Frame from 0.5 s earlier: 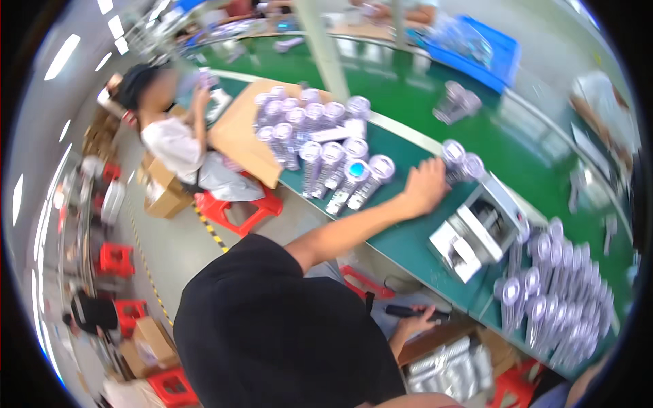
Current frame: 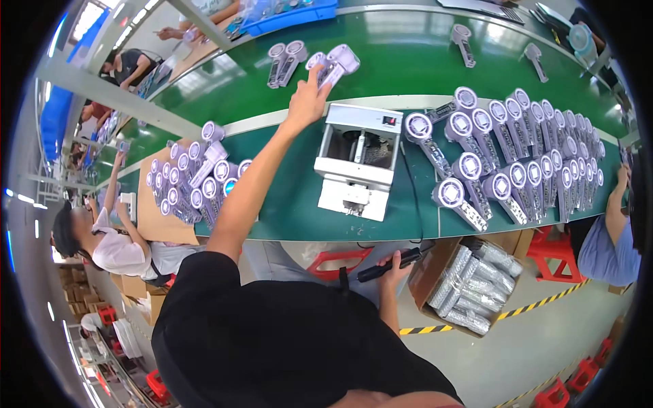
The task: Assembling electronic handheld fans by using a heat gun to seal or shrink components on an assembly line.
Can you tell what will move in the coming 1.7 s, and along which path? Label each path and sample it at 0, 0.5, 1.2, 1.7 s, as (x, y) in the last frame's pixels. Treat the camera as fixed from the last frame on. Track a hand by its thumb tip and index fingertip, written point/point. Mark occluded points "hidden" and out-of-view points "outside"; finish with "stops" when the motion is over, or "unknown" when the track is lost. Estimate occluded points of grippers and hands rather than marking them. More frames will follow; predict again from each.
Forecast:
bunch of lavender handheld fans: (332, 67) (419, 30) (392, 51) (289, 129)
lavender handheld fan: (463, 44) (463, 44) (427, 50) (299, 141)
left hand: (329, 86)/(320, 67) (429, 44)/(412, 36) (413, 63)/(394, 66) (315, 153)/(284, 144)

